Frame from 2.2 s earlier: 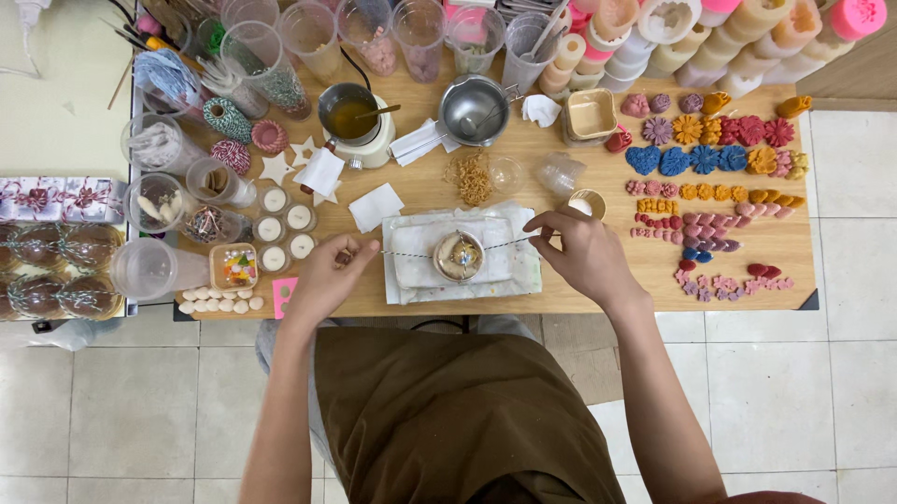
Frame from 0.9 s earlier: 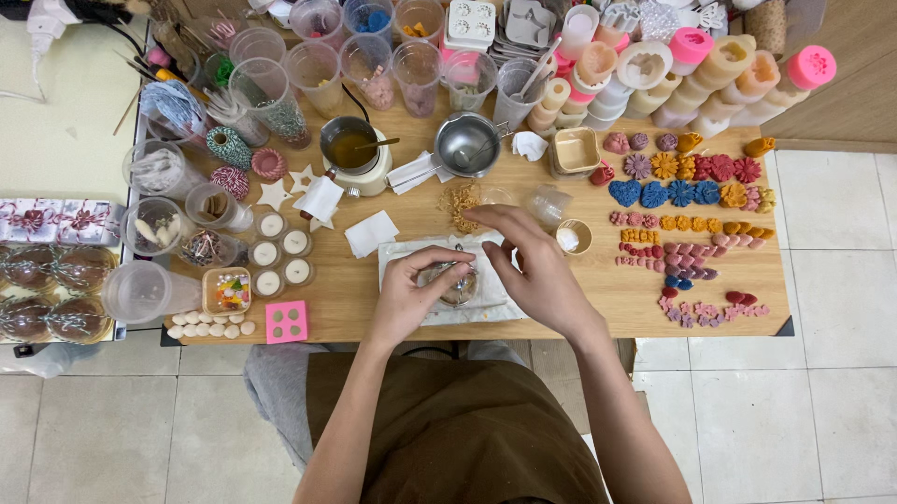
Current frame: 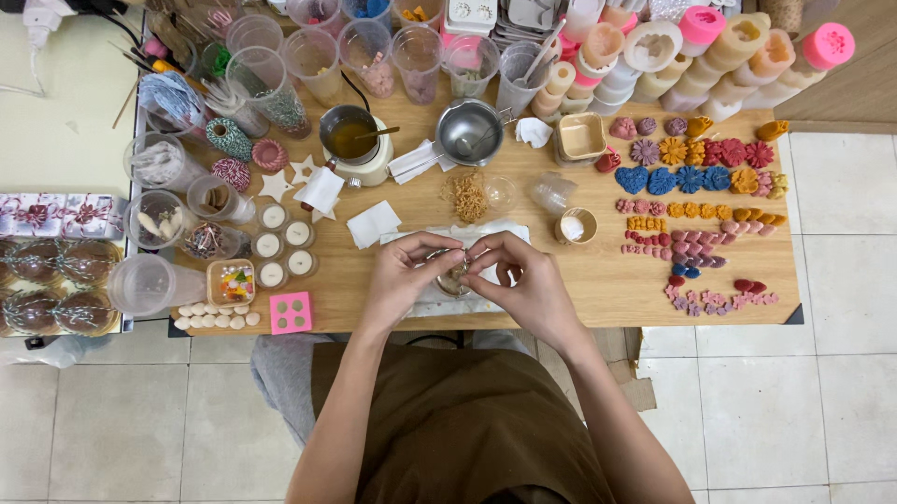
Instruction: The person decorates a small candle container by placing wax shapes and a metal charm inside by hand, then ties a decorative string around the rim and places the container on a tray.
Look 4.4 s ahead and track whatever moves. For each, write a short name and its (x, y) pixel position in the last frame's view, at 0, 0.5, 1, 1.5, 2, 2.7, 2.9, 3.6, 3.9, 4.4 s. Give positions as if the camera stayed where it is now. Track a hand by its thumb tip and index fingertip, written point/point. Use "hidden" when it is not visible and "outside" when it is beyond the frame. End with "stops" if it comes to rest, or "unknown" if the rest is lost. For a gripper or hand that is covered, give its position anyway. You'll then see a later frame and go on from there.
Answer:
left hand: (455, 258)/(458, 247) (466, 269)/(470, 260) (459, 268)/(461, 255) (428, 293)/(426, 290) (417, 301)/(416, 300) (431, 313)/(409, 278) (477, 308)/(419, 252) (470, 295)/(439, 238) (474, 293)/(426, 238) (453, 283)/(438, 280)
right hand: (467, 282)/(476, 252) (481, 249)/(461, 233) (472, 268)/(464, 262) (507, 245)/(506, 241) (517, 234)/(515, 231) (513, 251)/(519, 231) (499, 270)/(504, 249) (495, 270)/(484, 242) (496, 268)/(481, 241) (479, 266)/(480, 249)

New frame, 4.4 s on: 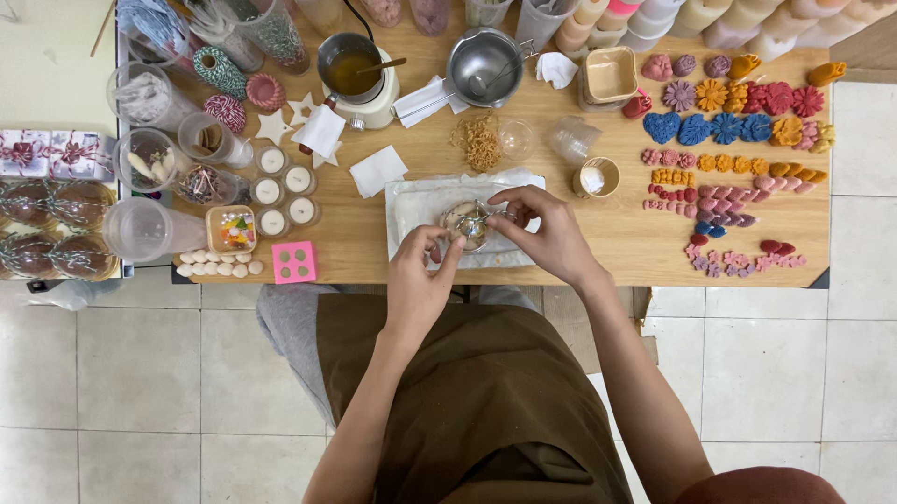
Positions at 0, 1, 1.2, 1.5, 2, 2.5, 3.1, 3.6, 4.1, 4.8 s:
left hand: (462, 243)/(447, 239) (468, 247)/(449, 236) (480, 244)/(444, 206) (479, 230)/(451, 201) (479, 228)/(457, 205) (465, 230)/(462, 192) (465, 232)/(466, 214) (463, 237)/(459, 213) (466, 231)/(457, 214) (464, 233)/(459, 228)
right hand: (491, 224)/(493, 206) (499, 213)/(498, 203) (499, 214)/(495, 201) (492, 211)/(486, 202) (491, 205)/(488, 199) (492, 244)/(489, 209) (485, 249)/(483, 216) (487, 246)/(485, 215) (499, 240)/(499, 216) (502, 236)/(505, 221)

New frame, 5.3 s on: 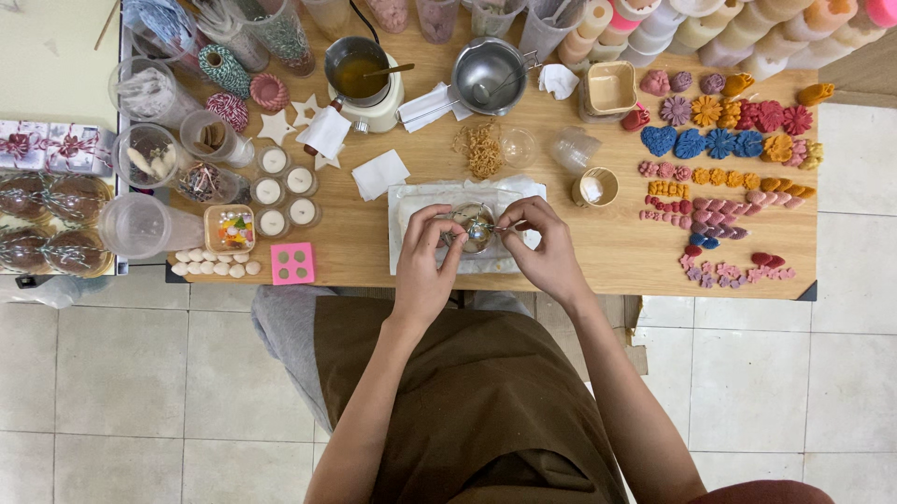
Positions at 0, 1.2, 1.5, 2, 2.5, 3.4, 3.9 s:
left hand: (466, 236)/(459, 231) (461, 241)/(456, 236) (462, 241)/(454, 238) (468, 223)/(475, 221) (476, 222)/(466, 208) (490, 226)/(492, 221) (484, 220)/(483, 219)
right hand: (507, 232)/(504, 228) (506, 207)/(507, 217) (510, 221)/(499, 218) (500, 223)/(495, 215) (501, 219)/(496, 213) (499, 214)/(486, 203) (498, 216)/(500, 214)

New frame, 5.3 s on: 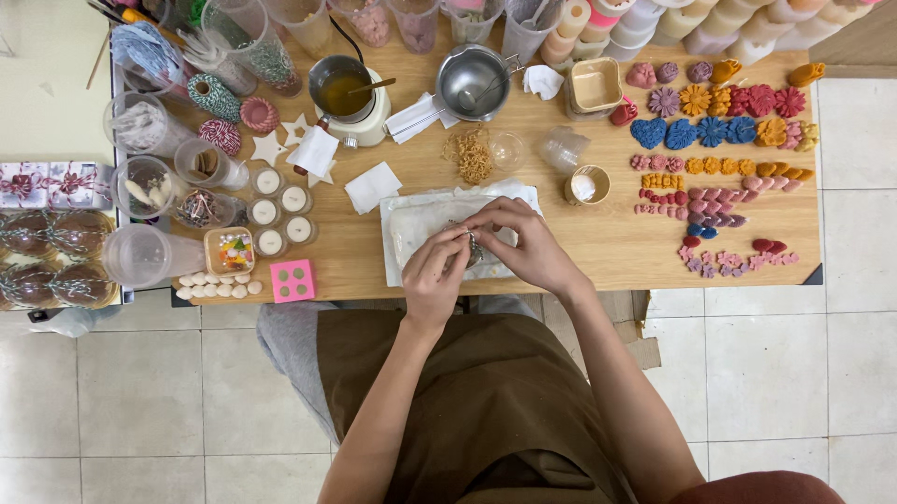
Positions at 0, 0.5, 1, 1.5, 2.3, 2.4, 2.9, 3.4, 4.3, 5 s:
left hand: (465, 240)/(462, 240) (465, 245)/(462, 243) (458, 256)/(454, 251) (451, 259)/(446, 266) (450, 274)/(478, 190) (453, 270)/(479, 198) (458, 270)/(457, 223) (459, 273)/(465, 225) (458, 270)/(450, 219) (468, 280)/(436, 220)
right hand: (476, 237)/(468, 224) (475, 237)/(471, 234) (487, 225)/(486, 226) (494, 223)/(494, 220) (461, 276)/(503, 220) (457, 279)/(500, 228) (467, 269)/(494, 233) (468, 271)/(486, 237) (475, 268)/(494, 236) (480, 265)/(498, 236)

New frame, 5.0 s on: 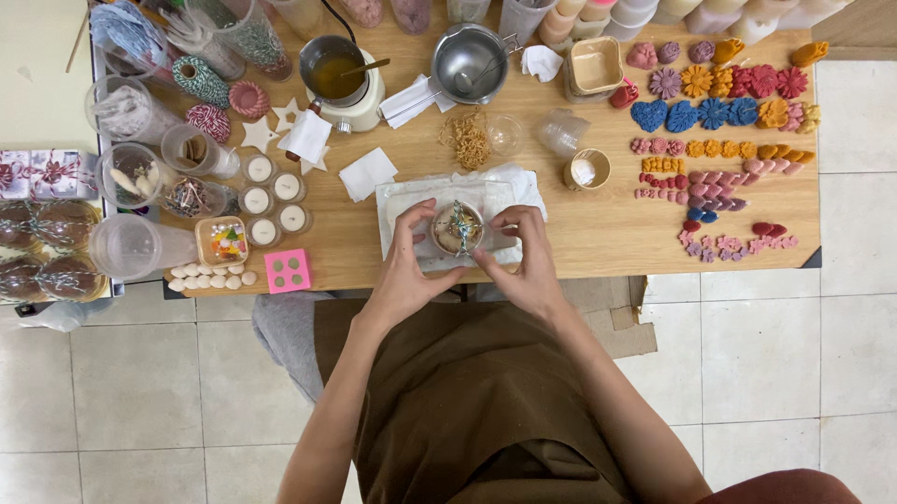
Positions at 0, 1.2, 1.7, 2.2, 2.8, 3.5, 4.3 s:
left hand: (465, 270)/(431, 208) (468, 241)/(449, 199) (458, 230)/(455, 205) (464, 226)/(456, 221) (467, 229)/(459, 226) (465, 248)/(442, 241) (455, 245)/(450, 247)
right hand: (477, 255)/(495, 224) (482, 220)/(482, 205) (466, 218)/(466, 205) (473, 215)/(471, 211) (477, 205)/(475, 208) (486, 208)/(480, 194) (457, 207)/(461, 202)

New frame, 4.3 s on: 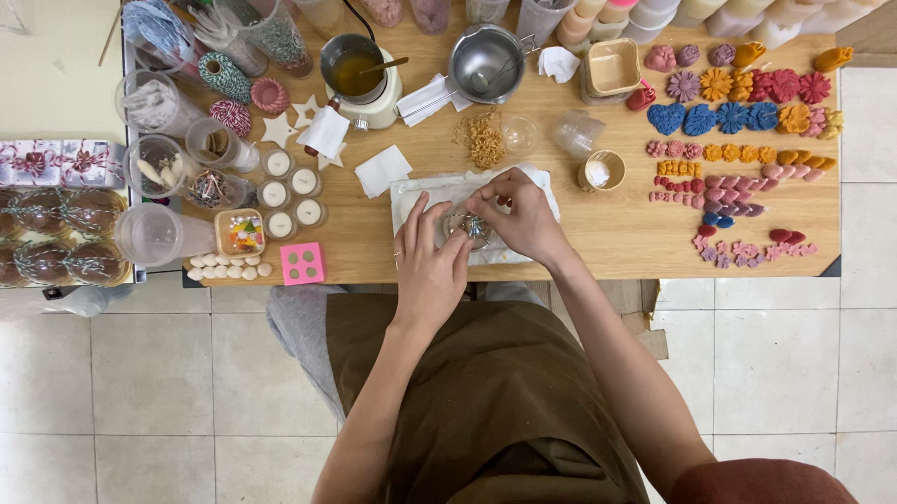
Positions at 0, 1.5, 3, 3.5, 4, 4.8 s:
small round candle container with clear dome lid: (467, 227) (463, 232) (68, 197) (90, 129) (101, 130) (99, 126)
green and white twine with small metal charm: (474, 223) (471, 228) (50, 192) (81, 123) (91, 124) (90, 119)
left hand: (468, 243)/(463, 244) (473, 262)/(453, 204) (115, 212)/(19, 195) (126, 144)/(55, 119) (141, 141)/(73, 135) (136, 145)/(61, 113)
right hand: (470, 205)/(475, 201) (506, 222)/(519, 193) (408, 284)/(397, 259) (437, 276)/(429, 250) (434, 267)/(430, 244) (436, 258)/(430, 232)

